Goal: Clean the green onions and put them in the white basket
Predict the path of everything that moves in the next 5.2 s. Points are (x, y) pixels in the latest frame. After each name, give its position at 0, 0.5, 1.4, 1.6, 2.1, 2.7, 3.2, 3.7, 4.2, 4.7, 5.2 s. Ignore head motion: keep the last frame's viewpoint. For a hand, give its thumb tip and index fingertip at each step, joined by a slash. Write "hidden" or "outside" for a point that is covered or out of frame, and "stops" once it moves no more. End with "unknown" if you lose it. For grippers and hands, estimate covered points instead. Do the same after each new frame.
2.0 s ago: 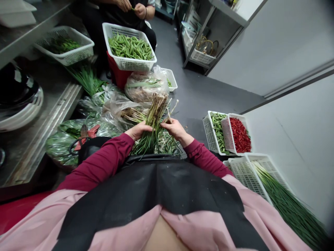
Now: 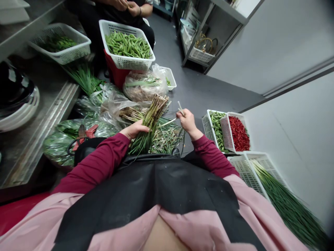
bunch of green onions: (148, 125) (147, 124) (149, 124) (147, 123) (150, 124) (148, 122) (146, 121) (142, 119) (148, 122) (148, 122) (142, 120)
handful of peeled onion leaves: (183, 114) (178, 123) (187, 116) (197, 115) (169, 120) (171, 121) (179, 118) (206, 113) (171, 118) (173, 119) (199, 116)
left hand: (150, 131)/(155, 125) (148, 128)/(154, 123) (149, 127)/(157, 125) (149, 126)/(157, 124) (152, 127)/(159, 124) (149, 125)/(154, 122) (146, 124)/(154, 120) (143, 121)/(152, 119) (147, 126)/(156, 123) (148, 126)/(155, 123) (143, 124)/(150, 121)
right hand: (179, 113)/(179, 116) (170, 125)/(170, 125) (189, 110)/(185, 115) (192, 109)/(188, 110) (159, 119)/(161, 120) (161, 122)/(162, 121) (172, 116)/(173, 117) (199, 113)/(200, 114) (160, 123)/(163, 118) (163, 123)/(166, 117) (189, 114)/(190, 113)

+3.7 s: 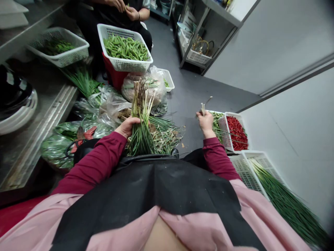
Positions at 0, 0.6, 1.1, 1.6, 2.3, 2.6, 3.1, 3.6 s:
handful of peeled onion leaves: (204, 113) (169, 118) (171, 119) (196, 116) (172, 125) (174, 124) (178, 124) (196, 123)
left hand: (141, 121)/(150, 119) (146, 126)/(154, 123) (146, 126)/(153, 124) (141, 124)/(148, 122) (144, 129)/(150, 124) (141, 126)/(149, 122) stops
right hand: (196, 113)/(198, 114) (159, 123)/(161, 118) (161, 123)/(164, 118) (186, 114)/(188, 113) (162, 131)/(167, 131) unknown

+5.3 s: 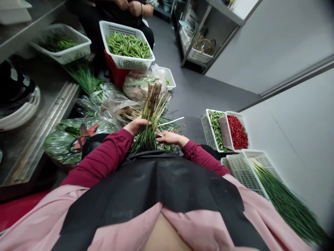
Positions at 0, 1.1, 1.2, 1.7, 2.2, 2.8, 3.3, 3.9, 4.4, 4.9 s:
handful of peeled onion leaves: hidden (210, 111) (206, 109) (171, 118) (180, 117) (175, 123) (172, 118) (176, 118) (194, 119) (180, 115)
right hand: (155, 140)/(159, 142) (212, 103)/(205, 101) (202, 104)/(197, 104) (163, 120)/(162, 120) (174, 116)/(171, 117) (169, 123)/(168, 122) (167, 113)/(168, 120) (169, 116)/(170, 121) (189, 112)/(191, 119) (178, 107)/(175, 112)

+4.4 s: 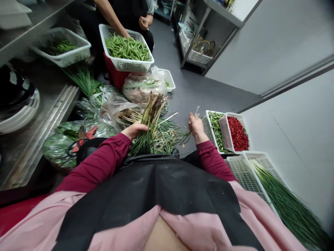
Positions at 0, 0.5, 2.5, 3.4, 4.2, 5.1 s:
handful of peeled onion leaves: (194, 121) (179, 117) hidden (201, 116) (178, 115) (184, 117)
right hand: (188, 114)/(190, 121) (177, 110)/(174, 114) unknown

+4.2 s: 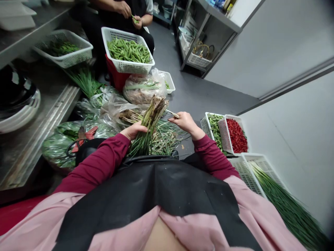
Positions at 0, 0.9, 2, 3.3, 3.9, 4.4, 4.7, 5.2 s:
bunch of green onions: (148, 127) (147, 125) (146, 124) (149, 124) (155, 127) (156, 126) (149, 127) (150, 128)
handful of peeled onion leaves: (178, 117) (184, 118) (161, 139) hidden hidden hidden hidden hidden
handful of peeled onion leaves: hidden hidden hidden (186, 112) (173, 125) (176, 129) (200, 126) (177, 129)
left hand: (148, 132)/(155, 127) (148, 129)/(156, 126) (147, 128)/(155, 124) (153, 127)/(156, 126) (161, 128)/(162, 126) (161, 130)/(163, 129) (153, 131)/(154, 129) (154, 133)/(157, 129)
right hand: (170, 118)/(173, 121) (179, 113)/(175, 115) (155, 142)/(154, 145) (182, 111)/(180, 114) (165, 124)/(169, 125) (169, 126)/(172, 128) (200, 117)/(200, 120) (169, 125)/(167, 127)

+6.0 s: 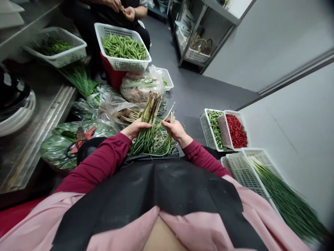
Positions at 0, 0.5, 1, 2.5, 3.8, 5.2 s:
bunch of green onions: (148, 123) (149, 125) (146, 126) (149, 125) (159, 131) (147, 127)
handful of peeled onion leaves: (171, 123) (170, 125) (205, 112) (171, 126) (196, 111) (180, 127)
left hand: (152, 127)/(156, 123) (154, 128)/(158, 124) (150, 130)/(152, 125) (154, 127)/(157, 123) (157, 144)/(166, 138) (149, 134)/(156, 127)
right hand: (161, 121)/(164, 123) (162, 124)/(162, 125) (202, 105)/(201, 105) (163, 125)/(165, 127) (196, 100)/(197, 107) (171, 129)/(169, 128)

